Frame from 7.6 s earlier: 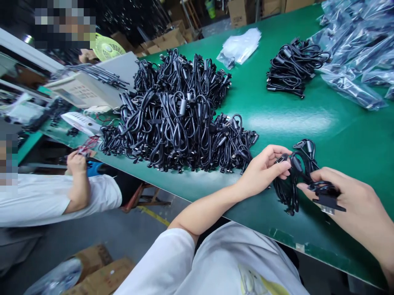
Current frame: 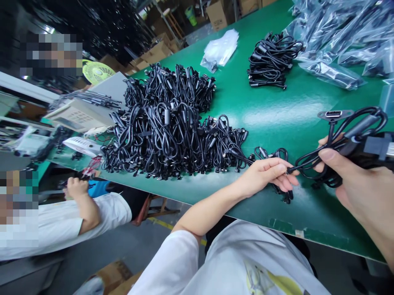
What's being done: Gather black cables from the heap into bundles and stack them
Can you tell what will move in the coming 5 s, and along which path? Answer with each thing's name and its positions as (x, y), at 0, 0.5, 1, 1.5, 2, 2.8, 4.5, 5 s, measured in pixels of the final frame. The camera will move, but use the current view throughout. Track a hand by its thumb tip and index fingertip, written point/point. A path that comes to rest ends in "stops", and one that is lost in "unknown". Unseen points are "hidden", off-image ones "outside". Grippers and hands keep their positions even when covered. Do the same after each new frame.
bundle of black cables: (345, 152) (355, 148) (297, 165) (317, 168) (301, 166) (300, 169) (364, 163) (356, 191)
left hand: (290, 167)/(294, 173) (279, 160)/(277, 142) (272, 153)/(276, 145) (278, 155)/(270, 151) (277, 159)/(263, 146) (272, 157)/(269, 146) (304, 186)/(295, 182) (289, 173)/(291, 180)
right hand: (320, 149)/(319, 145) (328, 144)/(329, 135) (284, 179)/(294, 168) (298, 181)/(297, 166) (286, 181)/(287, 167) (285, 177)/(284, 174) unknown

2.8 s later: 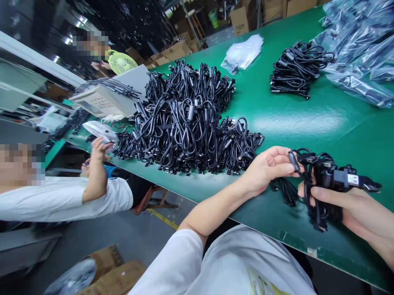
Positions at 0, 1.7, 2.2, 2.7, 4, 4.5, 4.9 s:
bundle of black cables: (326, 184) outside (392, 218) (366, 194) (379, 166) (352, 168) (285, 97)
left hand: (300, 168)/(294, 157) (331, 204)/(316, 198) (312, 187)/(311, 195) (325, 196)/(310, 191) (288, 162)/(280, 154) (304, 179)/(297, 166) (290, 158)/(286, 140)

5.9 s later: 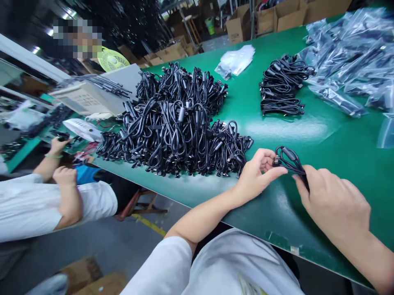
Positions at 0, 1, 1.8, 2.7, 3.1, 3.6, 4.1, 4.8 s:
bundle of black cables: (293, 166) (289, 167) (304, 177) (349, 174) (370, 170) (346, 185) (310, 182) (297, 195)
left hand: (286, 170)/(275, 159) (284, 171)/(276, 157) (282, 166)/(285, 160) (283, 183)/(277, 174) (270, 179)/(254, 182) (295, 197)/(293, 194) (289, 183)/(277, 165) (291, 185)/(283, 172)
right hand: (296, 182)/(302, 172) (294, 185)/(298, 173) (302, 176)/(292, 180) (331, 172)/(339, 164) (337, 164)/(349, 164) (316, 174)/(301, 167) (292, 190)/(289, 180) (282, 198)/(288, 195)

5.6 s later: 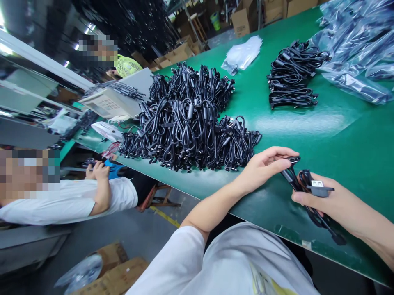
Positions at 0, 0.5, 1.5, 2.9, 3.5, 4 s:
bundle of black cables: (311, 197) (308, 194) (312, 198) (368, 167) (352, 171) (339, 175)
left hand: (293, 163)/(297, 155) (290, 167)/(300, 154) (291, 166)/(299, 156) (321, 206)/(309, 197) (318, 204)/(319, 204) (258, 148)/(255, 140)
right hand: (294, 200)/(298, 190) (293, 199)/(297, 190) (293, 201)/(296, 198) (329, 159)/(332, 162) (332, 160)/(331, 154) (320, 167)/(321, 157)

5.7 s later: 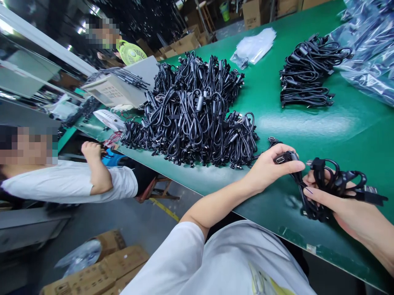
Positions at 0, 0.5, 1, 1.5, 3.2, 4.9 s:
bundle of black cables: (329, 188) (328, 189) (324, 190) (323, 190) (374, 176) (336, 177)
left hand: (309, 166)/(296, 157) (313, 170)/(301, 156) (314, 172)/(301, 159) (314, 173)/(304, 162) (279, 159)/(277, 156) (302, 159)/(294, 148)
right hand: (304, 189)/(305, 182) (304, 195)/(302, 185) (303, 196)/(301, 183) (312, 189)/(302, 178) (337, 172)/(341, 163) (310, 181)/(313, 174)

